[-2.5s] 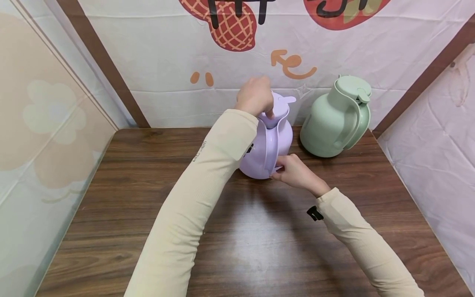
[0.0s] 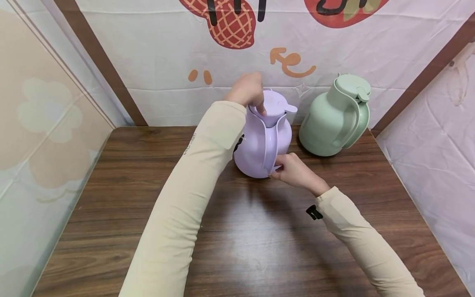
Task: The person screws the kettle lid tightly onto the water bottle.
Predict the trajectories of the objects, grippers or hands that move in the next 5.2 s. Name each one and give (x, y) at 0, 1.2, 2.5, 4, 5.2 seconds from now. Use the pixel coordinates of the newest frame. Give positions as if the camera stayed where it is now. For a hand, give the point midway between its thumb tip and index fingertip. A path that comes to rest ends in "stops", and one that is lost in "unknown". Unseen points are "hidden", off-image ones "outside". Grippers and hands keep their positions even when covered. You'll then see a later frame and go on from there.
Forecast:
purple kettle lid: (272, 104) (275, 104) (272, 104) (274, 104) (276, 113)
left hand: (253, 107) (260, 104) (257, 106) (257, 107) (273, 112)

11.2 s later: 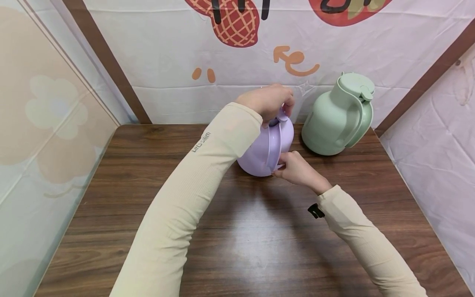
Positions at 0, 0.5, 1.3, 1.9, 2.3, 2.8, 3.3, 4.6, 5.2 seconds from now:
purple kettle lid: (278, 111) (277, 112) (278, 113) (276, 113) (275, 113) (275, 112) (274, 110) (272, 106) (271, 104)

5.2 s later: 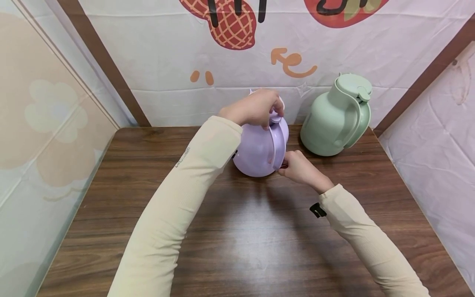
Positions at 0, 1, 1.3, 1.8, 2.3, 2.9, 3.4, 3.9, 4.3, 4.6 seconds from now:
left hand: (263, 123) (225, 123) (224, 141) (230, 149) (231, 153) (229, 157) (224, 172) (213, 185) (215, 185) (224, 173)
right hand: (269, 170) (262, 171) (262, 171) (262, 171) (258, 172) stops

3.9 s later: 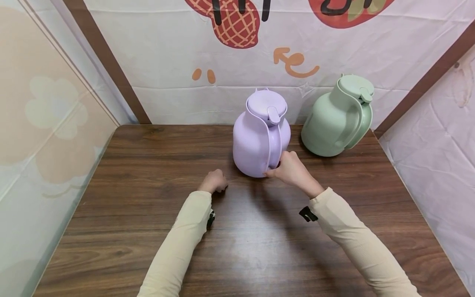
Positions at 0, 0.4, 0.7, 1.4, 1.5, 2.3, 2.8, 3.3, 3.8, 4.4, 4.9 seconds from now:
purple thermos kettle: (262, 141) (261, 141) (261, 141) (261, 141) (261, 141) (262, 141) (264, 139) (267, 137) (271, 134) (278, 129) (283, 125)
purple kettle lid: (267, 105) (267, 104) (267, 104) (267, 105) (267, 105) (268, 105) (270, 103) (274, 100) (280, 97) (288, 92) (293, 88)
left hand: (214, 184) (216, 183) (225, 172) (230, 165) (229, 168) (217, 181) stops
right hand: (259, 169) (259, 168) (259, 168) (257, 167) (257, 168) (259, 168) (262, 166) (266, 163) (270, 160) (275, 154) (279, 148)

